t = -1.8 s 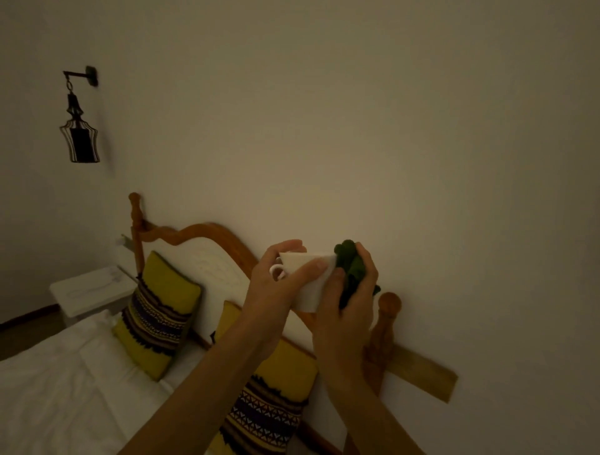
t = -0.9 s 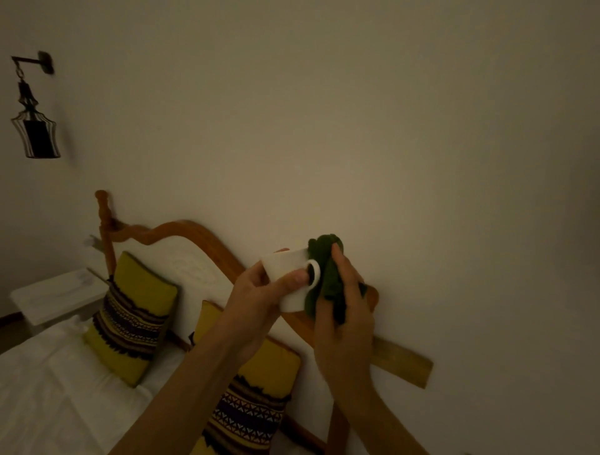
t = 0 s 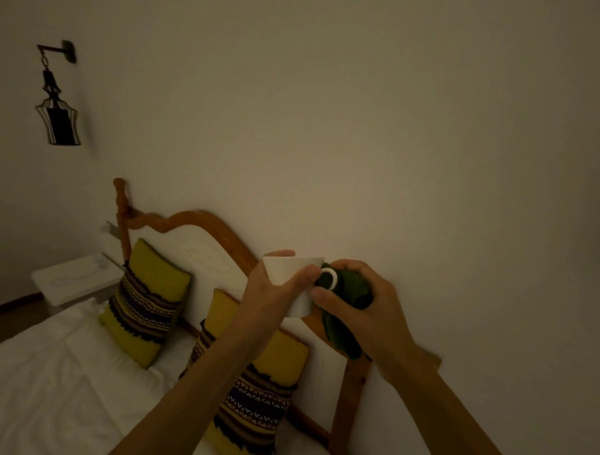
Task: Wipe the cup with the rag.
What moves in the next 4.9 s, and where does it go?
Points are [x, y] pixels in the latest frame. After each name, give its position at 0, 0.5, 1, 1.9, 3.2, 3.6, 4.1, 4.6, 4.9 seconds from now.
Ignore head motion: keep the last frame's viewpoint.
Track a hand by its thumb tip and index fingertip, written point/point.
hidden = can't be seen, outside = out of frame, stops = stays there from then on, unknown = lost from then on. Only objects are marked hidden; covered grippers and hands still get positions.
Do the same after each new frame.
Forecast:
white ceramic cup: [293, 283] [301, 295] [293, 276] [291, 282] [259, 276] [241, 274] [230, 277] [235, 291] [268, 305]
dark green rag: [345, 302] [352, 338] [338, 290] [331, 284] [297, 308] [274, 317] [270, 331] [278, 344] [310, 308]
left hand: [315, 267]/[302, 256] [306, 263]/[310, 263] [286, 263]/[304, 253] [280, 246]/[286, 233] [253, 255]/[259, 247] [247, 255]/[264, 272] [249, 262]/[227, 262] [262, 292]/[231, 262] [284, 343]/[260, 275]
right hand: [315, 293]/[326, 272] [324, 310]/[321, 302] [340, 268]/[345, 250] [334, 253]/[335, 238] [309, 284]/[311, 269] [262, 303]/[275, 283] [265, 301]/[271, 296] [285, 305]/[288, 301] [296, 283]/[294, 276]

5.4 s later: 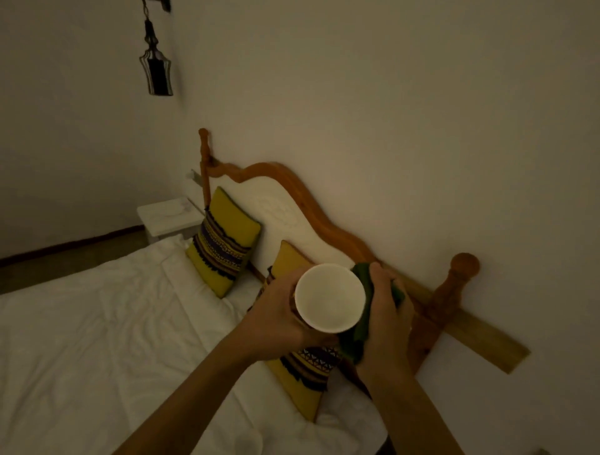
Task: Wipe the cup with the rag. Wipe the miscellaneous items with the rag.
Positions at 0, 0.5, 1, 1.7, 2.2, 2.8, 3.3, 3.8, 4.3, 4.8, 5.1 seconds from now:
white ceramic cup: [329, 298] [240, 346] outside outside outside outside outside hidden hidden hidden hidden
dark green rag: [363, 311] [274, 355] [268, 446] outside outside [238, 414] [316, 288] [365, 208] [393, 139] [379, 164] [407, 192]
white no-smoking sign: hidden [167, 445] hidden hidden outside [204, 414] [280, 296] [406, 156] [369, 126] [338, 147] [357, 157]
left hand: [341, 328]/[331, 264] [257, 374]/[243, 328] outside/[212, 434] outside/[225, 432] outside [204, 437]/[196, 407] [295, 308]/[300, 284] [330, 152]/[386, 192] [299, 89]/[380, 118] [347, 149]/[367, 129] [358, 158]/[356, 157]
right hand: [369, 268]/[364, 271] [275, 320]/[273, 319] [278, 412]/[275, 417] [272, 428]/[267, 432] [262, 437]/[258, 439] [242, 393]/[234, 386] [320, 269]/[322, 257] [349, 198]/[361, 169] [396, 117]/[407, 98] [385, 136]/[387, 127] [423, 150]/[386, 153]

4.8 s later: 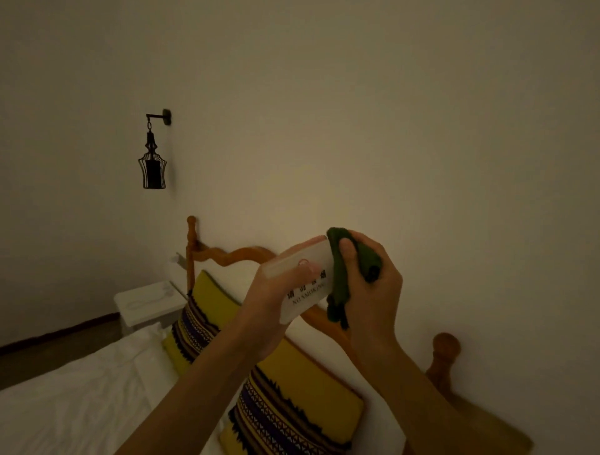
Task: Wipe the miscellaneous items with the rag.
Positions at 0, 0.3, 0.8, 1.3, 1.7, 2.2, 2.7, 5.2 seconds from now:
dark green rag: [345, 267] [370, 293] [378, 296] [378, 301] [362, 273] [354, 251] [323, 269] hidden
white no-smoking sign: [301, 279] [315, 283] [323, 289] [329, 286] [335, 278] [323, 255] [331, 223] outside
left hand: [314, 264]/[330, 245] [323, 271]/[323, 267] [338, 276]/[309, 268] [365, 267]/[326, 270] [360, 243]/[394, 255] [320, 211]/[359, 232] [312, 203]/[349, 251] outside/[179, 451]
right hand: [346, 245]/[348, 236] [375, 261]/[350, 257] [375, 262]/[373, 257] [382, 271]/[393, 263] [354, 245]/[360, 235] [355, 225]/[368, 220] [313, 239]/[326, 231] unknown

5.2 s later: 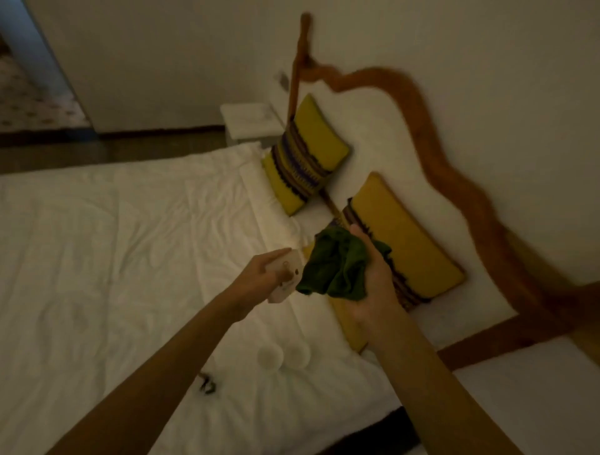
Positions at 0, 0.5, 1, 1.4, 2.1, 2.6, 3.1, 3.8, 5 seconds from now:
dark green rag: hidden [285, 330] [282, 339] [267, 333] [277, 379] [298, 300] [508, 176] outside outside
white no-smoking sign: [286, 275] [227, 344] [238, 365] [231, 362] [231, 362] [231, 362] hidden hidden hidden
glass reed diffuser with white flower: [207, 385] [207, 385] [207, 385] [207, 385] [206, 376] [257, 295] [448, 149] outside outside
left hand: [294, 269]/[295, 250] [225, 347]/[228, 340] [231, 377]/[237, 368] [232, 406]/[224, 415] [211, 378]/[207, 373] [260, 289]/[262, 278] [473, 144]/[490, 130] outside outside

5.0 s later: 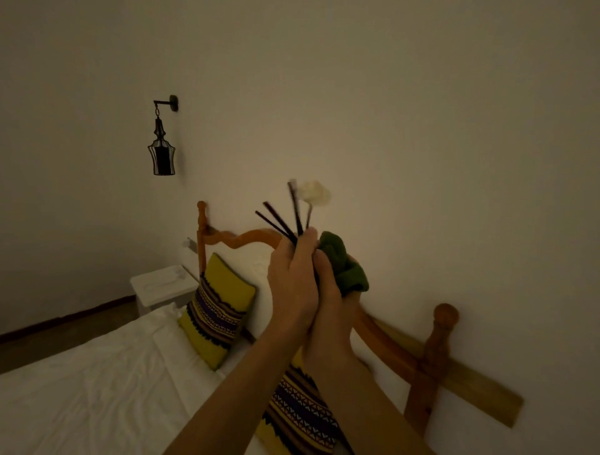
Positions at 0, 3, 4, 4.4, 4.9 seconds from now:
dark green rag: [341, 265] hidden [315, 336] [293, 350] [247, 403]
glass reed diffuser with white flower: [300, 246] [328, 302] [305, 286] [283, 297] [174, 392]
left hand: [313, 232]/[322, 252] [332, 280]/[330, 275] [303, 259]/[301, 259] [279, 266]/[279, 268] [189, 372]/[181, 365]

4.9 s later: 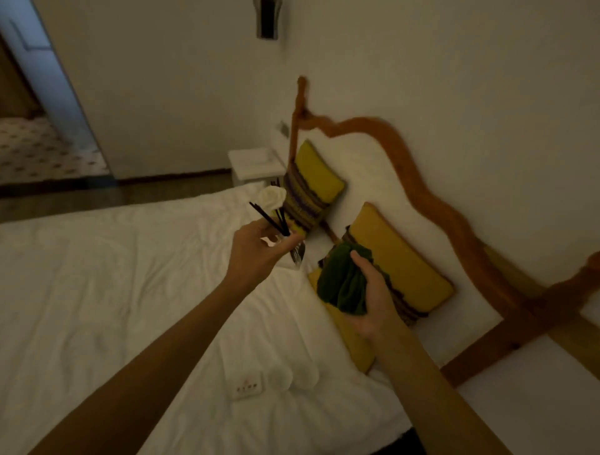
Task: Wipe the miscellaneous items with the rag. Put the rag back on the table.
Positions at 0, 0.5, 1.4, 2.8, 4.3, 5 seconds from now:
dark green rag: [343, 278] [258, 357] [269, 372] [89, 387] hidden hidden
glass reed diffuser with white flower: [292, 246] [201, 356] [212, 403] [159, 440] hidden hidden
left hand: [300, 234]/[293, 227] [210, 358]/[204, 354] [209, 410]/[214, 394] [76, 382]/[68, 361] unknown
right hand: [349, 256]/[341, 258] [252, 341]/[257, 350] [262, 362]/[265, 365] [94, 339]/[72, 366] unknown

